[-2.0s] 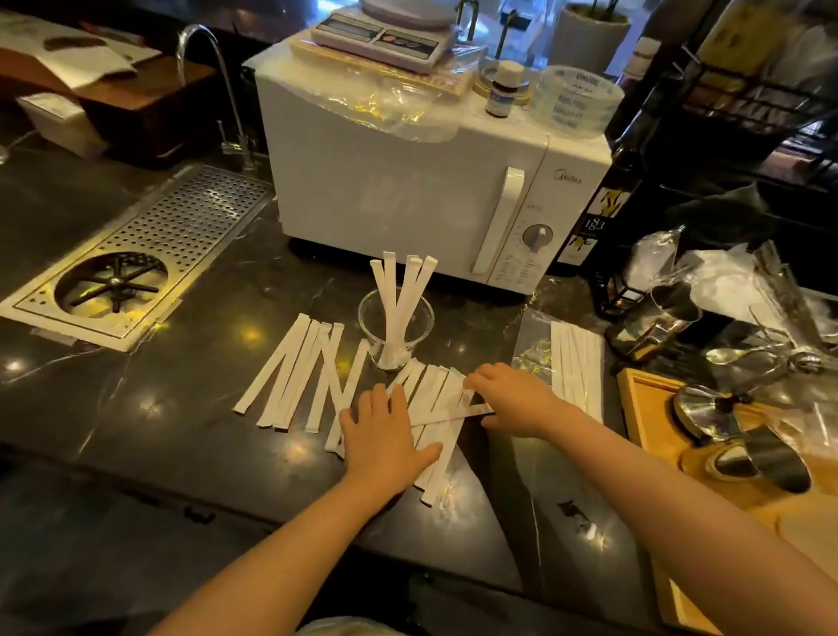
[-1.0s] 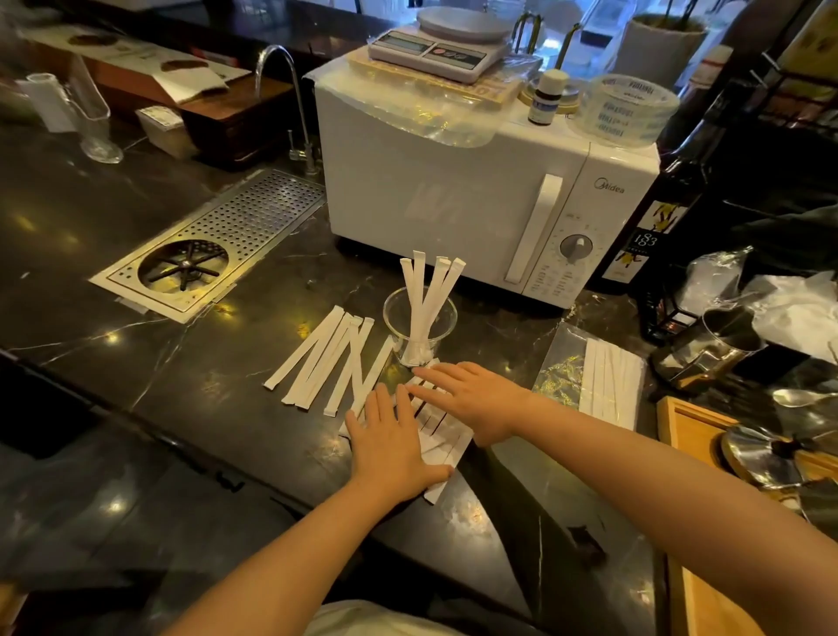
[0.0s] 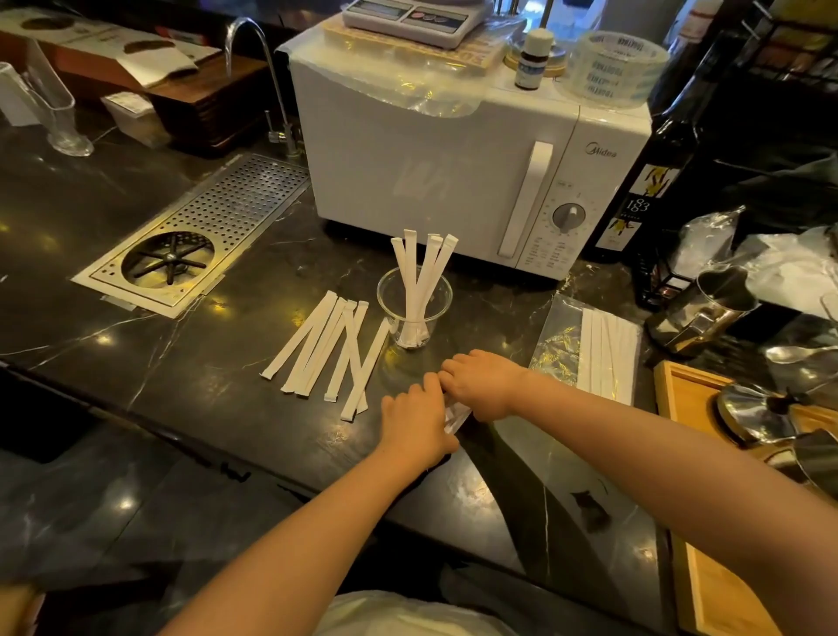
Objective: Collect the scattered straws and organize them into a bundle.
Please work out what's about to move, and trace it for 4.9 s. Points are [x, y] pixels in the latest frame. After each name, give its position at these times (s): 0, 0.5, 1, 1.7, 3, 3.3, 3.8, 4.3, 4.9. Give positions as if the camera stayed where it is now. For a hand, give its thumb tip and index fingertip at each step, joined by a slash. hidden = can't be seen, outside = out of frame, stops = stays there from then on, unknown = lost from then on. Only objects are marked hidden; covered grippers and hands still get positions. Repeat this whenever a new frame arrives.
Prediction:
bundle of paper-wrapped straws: [453, 414] [458, 409] [435, 385] [340, 357] [245, 332] [258, 331] [271, 334] [259, 313] [307, 293]
left hand: [452, 434]/[434, 389] [437, 419]/[436, 405] [424, 395]/[420, 391] [340, 354]/[334, 372] [273, 336]/[256, 340] [284, 337]/[263, 338] [296, 339]/[278, 342] [291, 315]/[269, 328] [329, 333]/[336, 300]
right hand: [466, 399]/[441, 378] [473, 399]/[459, 396] [439, 385]/[440, 374] [344, 346]/[329, 333] [360, 351]/[293, 323] [357, 347]/[309, 334] [346, 353]/[332, 354] [296, 323]/[296, 322] [289, 288]/[295, 287]

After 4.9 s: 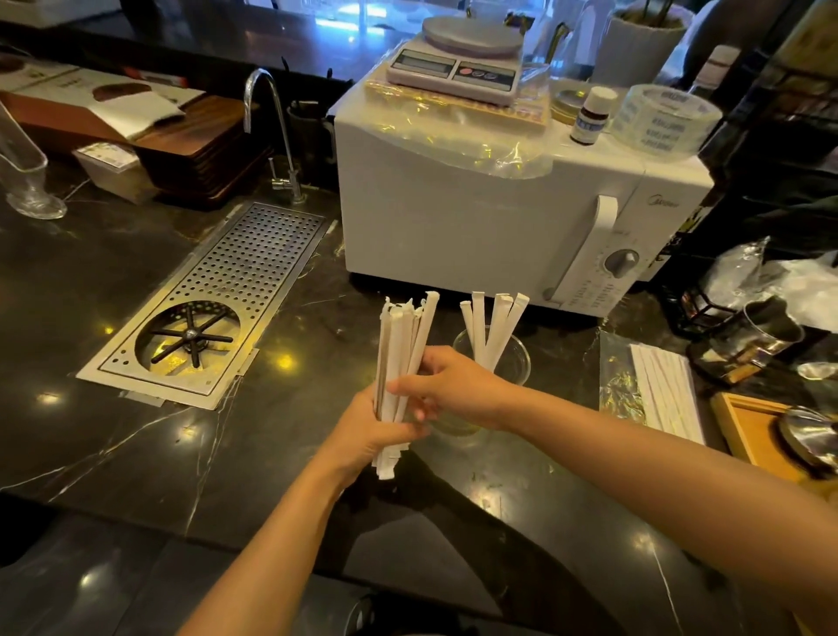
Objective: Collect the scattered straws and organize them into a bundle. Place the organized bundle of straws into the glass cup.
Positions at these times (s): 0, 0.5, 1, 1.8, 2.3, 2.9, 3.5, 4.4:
bundle of paper-wrapped straws: [397, 380] [410, 378] [421, 394] [486, 283] [511, 318] [494, 347] [489, 342] [489, 342]
left hand: [431, 425]/[429, 384] [436, 389]/[440, 361] [443, 399]/[443, 361] [505, 302]/[514, 289] [530, 330]/[526, 317] [492, 304]/[493, 270] [483, 327]/[480, 272] [614, 347]/[610, 283]
right hand: [383, 380]/[379, 374] [377, 389]/[398, 345] [386, 392]/[400, 368] [459, 233]/[457, 244] [494, 267]/[492, 266] [490, 303]/[478, 288] [485, 346]/[493, 286] [610, 359]/[647, 295]

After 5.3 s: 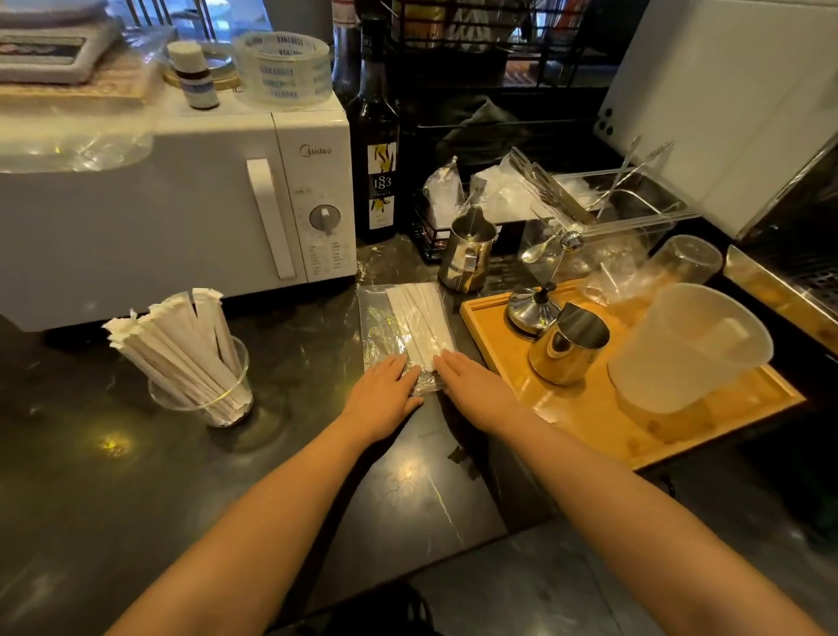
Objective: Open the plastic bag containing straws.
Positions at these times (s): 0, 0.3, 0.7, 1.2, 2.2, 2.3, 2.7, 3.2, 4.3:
clear plastic zip bag: [407, 336] [408, 331] [411, 326] [401, 318] [335, 406] [334, 408] [337, 405] [348, 395] [342, 400]
small bunch of thin white wrapped straws: [422, 325] [422, 325] [419, 319] [401, 320] [358, 413] [358, 415] [360, 411] hidden [366, 405]
left hand: [421, 395]/[417, 361] [419, 377]/[414, 379] [422, 355]/[414, 369] [409, 291]/[410, 309] [363, 344]/[354, 354] [364, 341]/[349, 357] [358, 304]/[365, 344] [351, 305]/[368, 342] [351, 312]/[360, 339]
right hand: [448, 386]/[434, 349] [448, 377]/[440, 371] [458, 356]/[452, 350] [431, 273]/[431, 271] [327, 329]/[333, 351] [331, 330]/[334, 350] [339, 328]/[324, 345] [352, 320]/[346, 338] [354, 306]/[352, 332]

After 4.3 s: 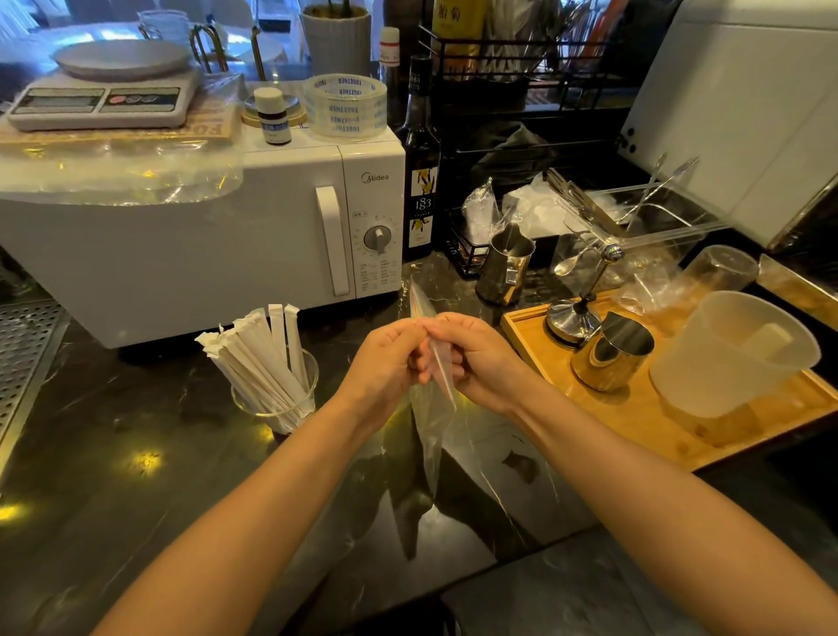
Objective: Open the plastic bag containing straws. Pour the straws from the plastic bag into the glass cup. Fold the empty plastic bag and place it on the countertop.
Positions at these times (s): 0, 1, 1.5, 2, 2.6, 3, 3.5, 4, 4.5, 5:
clear plastic zip bag: [431, 400] [433, 392] [438, 401] [441, 452] [332, 293] [251, 262] [242, 307] [242, 305] [226, 260] [296, 170]
small bunch of thin white wrapped straws: [433, 409] [436, 394] [420, 406] [453, 437] [349, 269] [266, 241] [264, 307] [283, 355] stops
left hand: [423, 322]/[437, 346] [395, 326]/[386, 335] [452, 330]/[442, 337] [505, 393]/[499, 370] [342, 319]/[346, 268] [272, 291]/[258, 236] [259, 319]/[249, 277] [252, 317]/[243, 275] [219, 268]/[221, 238] [251, 175]/[255, 162]
right hand: [426, 317]/[431, 340] [498, 369]/[521, 368] [462, 337]/[405, 378] [424, 400]/[403, 384] [339, 274]/[313, 237] [251, 255]/[228, 207] [248, 298]/[220, 266] [244, 287]/[208, 257] [241, 236]/[212, 217] [307, 144]/[302, 133]

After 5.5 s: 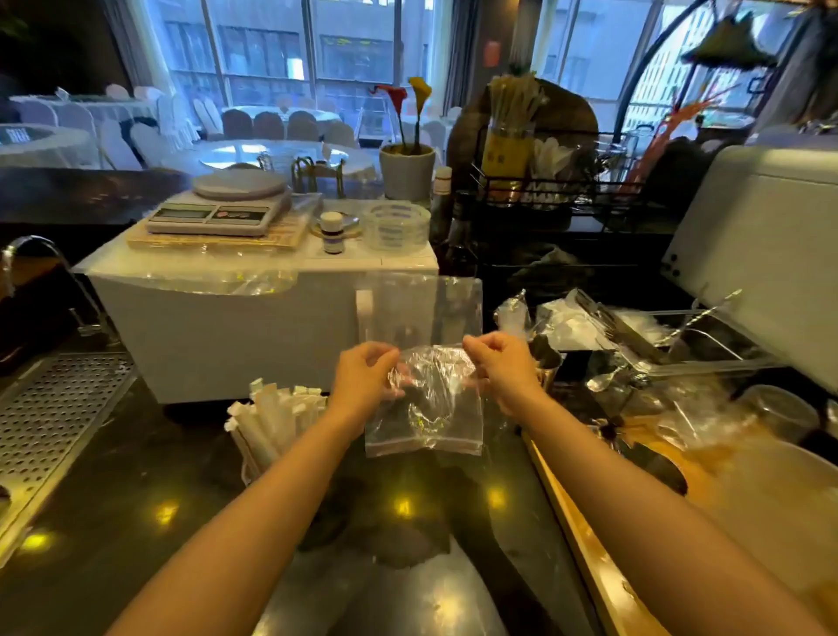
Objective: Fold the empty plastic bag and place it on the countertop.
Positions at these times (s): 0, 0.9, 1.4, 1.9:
clear plastic zip bag: [423, 365] [449, 460] [446, 452] [444, 441]
left hand: [395, 353]/[403, 357] [418, 443]/[405, 421] [404, 451]/[409, 427] [425, 447]/[408, 422]
right hand: [464, 338]/[466, 353] [476, 422]/[477, 410] [483, 447]/[470, 440] [477, 440]/[469, 435]

